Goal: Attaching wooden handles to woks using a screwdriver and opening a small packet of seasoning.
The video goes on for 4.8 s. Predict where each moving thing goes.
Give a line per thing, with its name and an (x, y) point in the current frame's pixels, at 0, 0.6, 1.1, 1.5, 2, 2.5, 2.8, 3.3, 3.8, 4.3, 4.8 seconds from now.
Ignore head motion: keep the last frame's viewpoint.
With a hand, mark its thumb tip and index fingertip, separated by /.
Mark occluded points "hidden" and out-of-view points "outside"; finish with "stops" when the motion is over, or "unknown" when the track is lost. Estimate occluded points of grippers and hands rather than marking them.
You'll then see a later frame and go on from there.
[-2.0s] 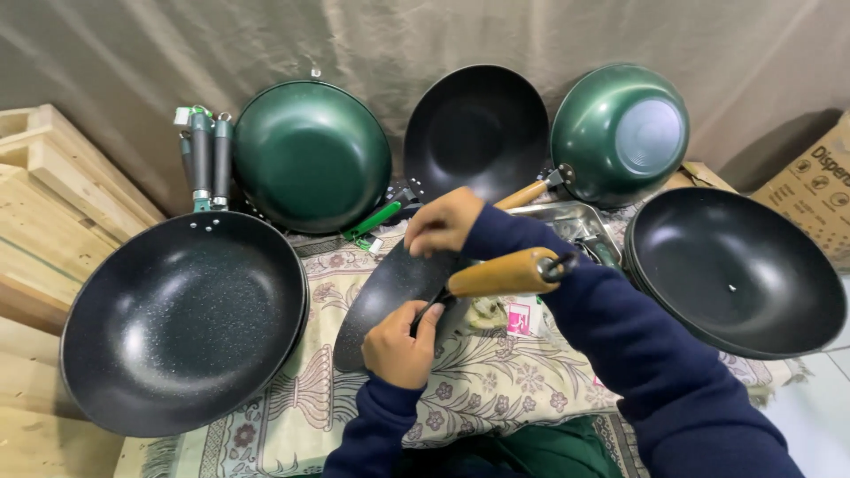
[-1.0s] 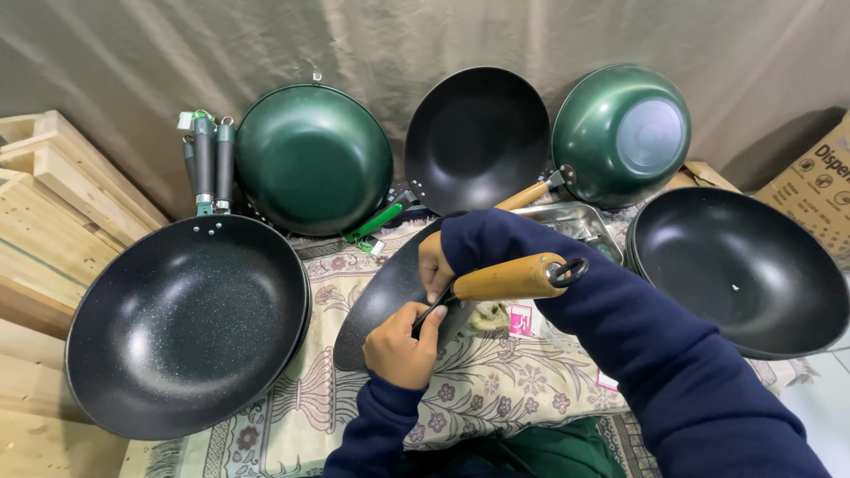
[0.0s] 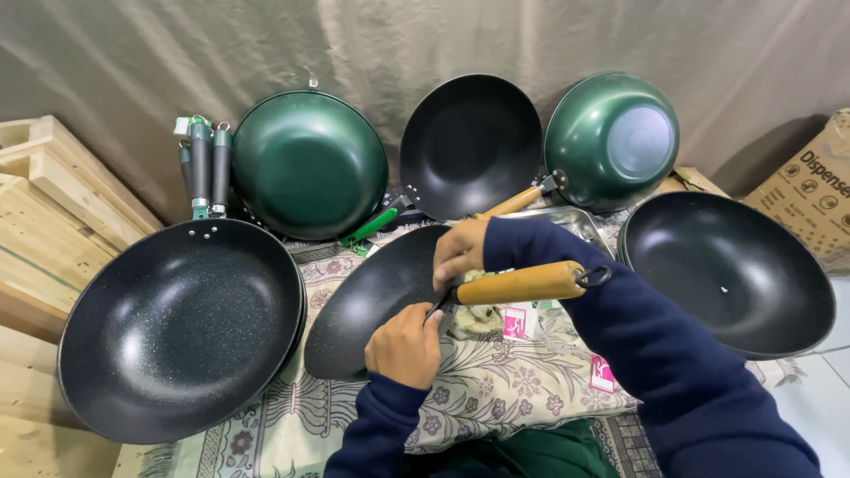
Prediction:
wok with wooden handle: (379, 295) (414, 280) (400, 272) (401, 272) (403, 274) (402, 279) (394, 274) stops
left hand: (433, 316)/(426, 310) (402, 289)/(406, 291) (383, 286)/(390, 277) (388, 286)/(394, 281) (390, 287)/(398, 284) (403, 275)/(401, 265) (403, 271)/(403, 263) (389, 261)/(393, 258) (384, 263)/(389, 262) (385, 263)/(389, 265) (390, 265)/(395, 266)
right hand: (442, 280)/(442, 286) (549, 296)/(548, 294) (556, 325)/(544, 317) (545, 326)/(544, 323) (542, 322)/(543, 321) (469, 272)/(469, 272) (403, 263)/(402, 258) (394, 257)/(400, 264) (394, 255)/(388, 254) (392, 257)/(389, 251) (395, 259)/(400, 258)

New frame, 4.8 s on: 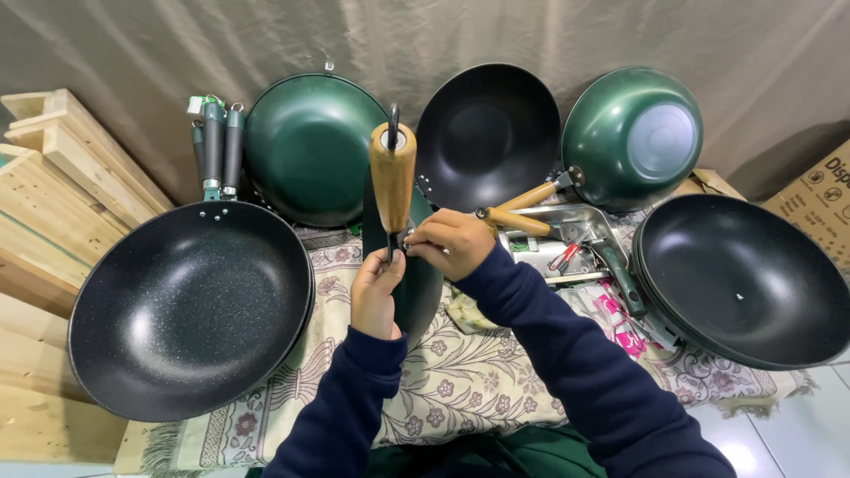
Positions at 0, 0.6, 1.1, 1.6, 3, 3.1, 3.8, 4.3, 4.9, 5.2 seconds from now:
wok with wooden handle: (406, 266) (409, 266) (409, 266) (409, 266) (403, 257) (405, 255) (422, 311) (454, 331) (439, 337) (436, 338)
left hand: (402, 250)/(407, 251) (404, 251)/(409, 250) (401, 249)/(406, 250) (403, 249)/(408, 249) (408, 254)/(411, 260) (412, 254)/(414, 260) (469, 288)/(458, 257) (384, 285)/(369, 252) (354, 306)/(346, 295) (354, 302)/(349, 291)
right hand: (408, 243)/(413, 242) (405, 248)/(419, 244) (412, 258)/(418, 246) (418, 245)/(408, 238) (415, 250)/(417, 248) (421, 249)/(424, 245) (481, 264)/(463, 244) (485, 257)/(481, 240) (480, 259)/(474, 245) (489, 265)/(480, 250)

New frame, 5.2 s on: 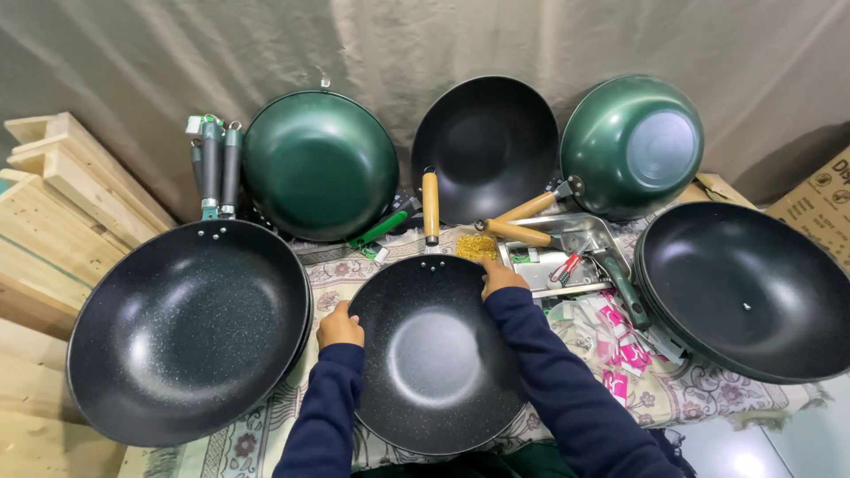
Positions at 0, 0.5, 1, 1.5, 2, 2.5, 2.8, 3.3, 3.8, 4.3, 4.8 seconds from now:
red-handled screwdriver: (566, 267) (566, 267) (537, 261) (508, 256) (479, 250) (439, 297) (439, 303) (439, 301) (437, 299) stops
left hand: (353, 317)/(348, 306) (357, 307)/(351, 294) (437, 296)/(434, 274) (407, 289)/(392, 256) (408, 287)/(392, 259) (448, 306)/(442, 309) (443, 306)/(440, 317) (436, 306)/(439, 318) (450, 335)/(445, 310) (451, 328)/(437, 312) (473, 352)/(453, 314)
right hand: (489, 277)/(479, 261) (489, 269)/(481, 254) (542, 250)/(557, 239) (554, 250)/(586, 233) (471, 290)/(469, 260) (436, 318)/(446, 296) (436, 323)/(445, 304) (440, 310)/(448, 303) (440, 304)/(442, 301) (432, 307)/(439, 304) (435, 326)/(443, 302)

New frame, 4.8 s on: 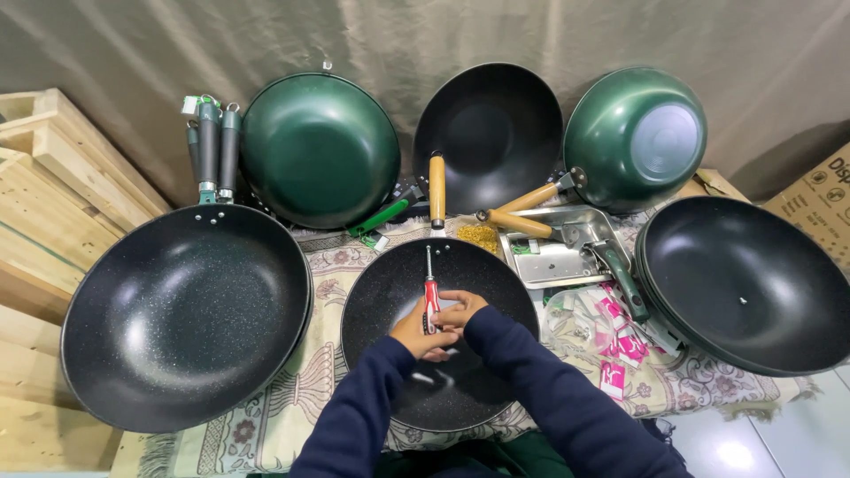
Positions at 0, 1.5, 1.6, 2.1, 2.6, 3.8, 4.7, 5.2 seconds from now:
left hand: (473, 347)/(452, 309) (446, 321)/(432, 294) (450, 327)/(434, 290) (454, 332)/(433, 302) (453, 332)/(435, 305) (454, 333)/(442, 298) (445, 332)/(437, 293) (446, 332)/(437, 295)
right hand: (433, 320)/(441, 295) (439, 312)/(441, 300) (440, 315)/(440, 300) (434, 310)/(447, 310) (429, 309)/(443, 315) (429, 299)/(439, 310) (431, 303)/(444, 308) (432, 304)/(446, 310)

